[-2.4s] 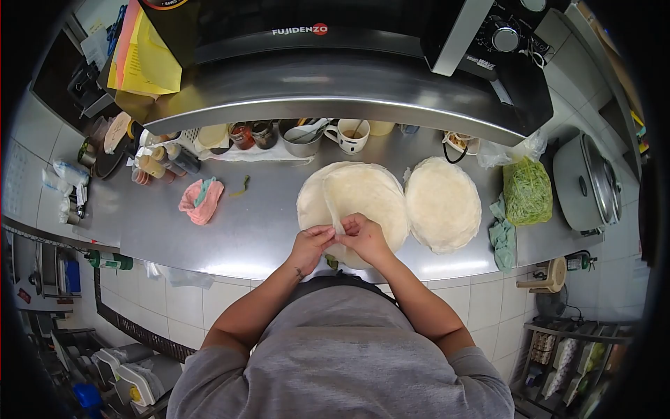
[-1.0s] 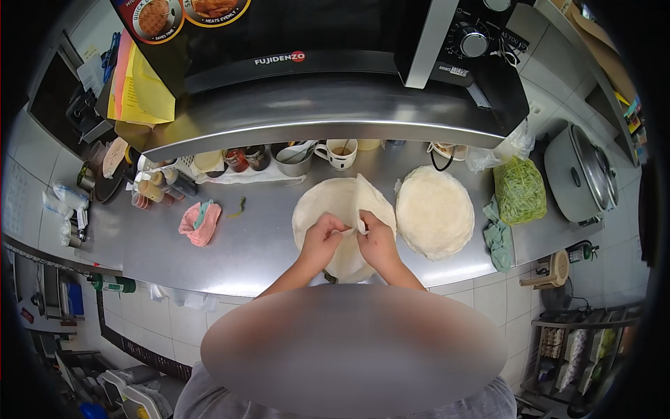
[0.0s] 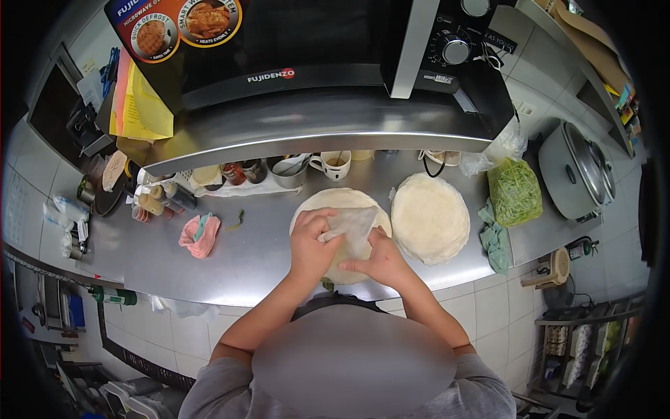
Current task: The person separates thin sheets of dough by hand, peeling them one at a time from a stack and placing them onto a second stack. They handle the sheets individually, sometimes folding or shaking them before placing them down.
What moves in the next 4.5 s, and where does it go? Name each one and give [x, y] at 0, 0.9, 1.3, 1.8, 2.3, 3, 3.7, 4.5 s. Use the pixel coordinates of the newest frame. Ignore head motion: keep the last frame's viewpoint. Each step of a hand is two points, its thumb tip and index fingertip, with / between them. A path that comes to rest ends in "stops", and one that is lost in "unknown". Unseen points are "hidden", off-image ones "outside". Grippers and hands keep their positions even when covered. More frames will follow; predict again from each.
thin round dough sheet: [358, 227] [433, 238] [503, 226] [391, 229] [430, 217] stops
thin round dough sheet: [340, 230] [334, 234] [325, 245] [283, 233] [328, 259] [327, 246] stops
left hand: [340, 226]/[328, 236] [291, 207]/[301, 208] [291, 229]/[289, 232] [265, 203]/[282, 205] [300, 201]/[322, 207] [281, 250]/[302, 252] [319, 280]/[310, 265] [318, 277]/[317, 270]
right hand: [344, 266]/[350, 230] [484, 203]/[474, 200] [548, 212]/[539, 205] [435, 209]/[428, 203] [391, 232]/[386, 225] [316, 274]/[323, 263] [318, 274]/[318, 266] [320, 271]/[322, 273]

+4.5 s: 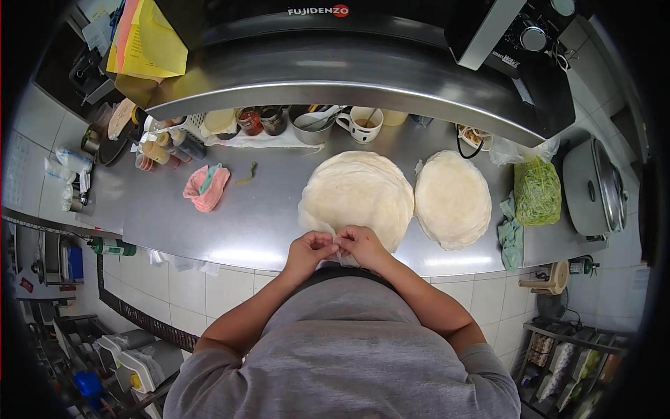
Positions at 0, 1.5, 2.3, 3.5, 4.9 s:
thin round dough sheet: [343, 218] [364, 218] [369, 206] [306, 223] [409, 239]
left hand: [333, 246]/[332, 239] [345, 227]/[334, 236] [330, 194]/[338, 187] [277, 206]/[286, 200] [393, 225]/[389, 220]
right hand: [336, 240]/[337, 242] [360, 218]/[363, 205] [400, 194]/[396, 188] [331, 224]/[337, 217] [442, 218]/[440, 217]

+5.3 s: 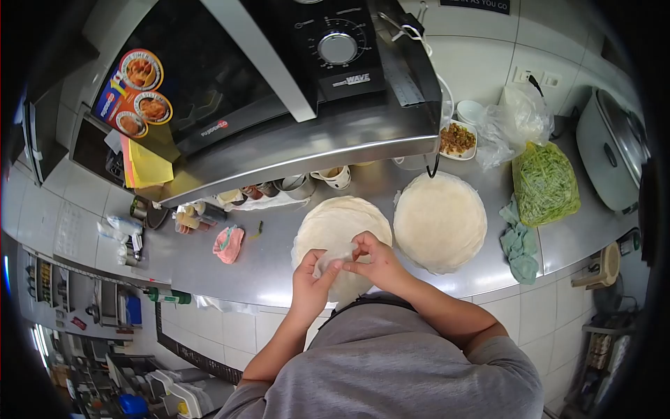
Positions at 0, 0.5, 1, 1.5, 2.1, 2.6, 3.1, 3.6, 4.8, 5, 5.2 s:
thin round dough sheet: [340, 262] [338, 263] [292, 250] [462, 227] [445, 222] [453, 220] [457, 219] [458, 231] stops
thin round dough sheet: hidden [371, 246] [450, 231] [531, 275] [525, 297] [521, 291] [531, 300] [494, 296] [455, 270] [464, 216] [461, 210]
left hand: [339, 260]/[337, 260] [327, 255]/[326, 248] [255, 234]/[258, 223] [429, 224]/[426, 182] [417, 206]/[417, 188] [461, 234]/[464, 208] [433, 227]/[440, 197] [434, 263]/[454, 217] [445, 236]/[455, 242] [442, 190]/[455, 191] [425, 205]/[428, 207]
right hand: [345, 268]/[352, 245] [367, 232]/[376, 225] [474, 192]/[477, 192] [574, 253]/[572, 254] [558, 272]/[559, 275] [556, 266]/[557, 268] [564, 279]/[565, 280] [519, 283]/[523, 280] [490, 284]/[487, 277] [502, 235]/[500, 228] [477, 236]/[473, 234]

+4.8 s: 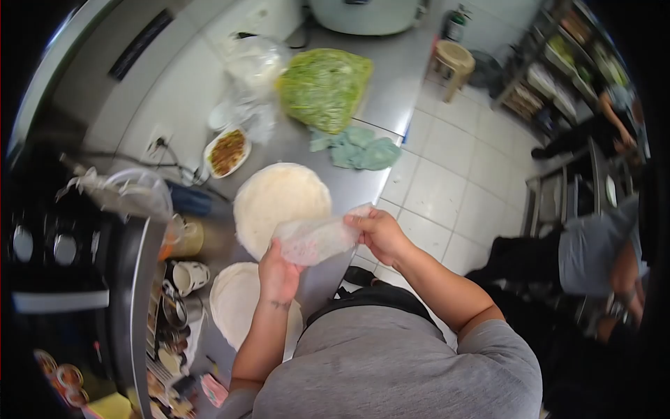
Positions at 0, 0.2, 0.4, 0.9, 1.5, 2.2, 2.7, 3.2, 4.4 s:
thin round dough sheet: [319, 237] [268, 204] [275, 194] [278, 218] [273, 224] stops
thin round dough sheet: [246, 304] [246, 304] [246, 304] [246, 304] [261, 325] [249, 318] [246, 318] [260, 315] [255, 315]
left hand: [272, 235]/[289, 225] [219, 221]/[233, 204] [245, 229]/[252, 224] [245, 252]/[241, 249] [237, 350]/[232, 344] [227, 353]/[233, 349] [221, 351]/[227, 351] [222, 347]/[214, 337] [240, 350]/[232, 336]
right hand: [346, 216]/[340, 213] [294, 185]/[291, 180] [296, 201]/[295, 201] [309, 235]/[313, 240] [275, 319]/[281, 320] [242, 359]/[242, 353] [238, 358]/[240, 352] [274, 306]/[276, 290] [242, 347]/[248, 346]

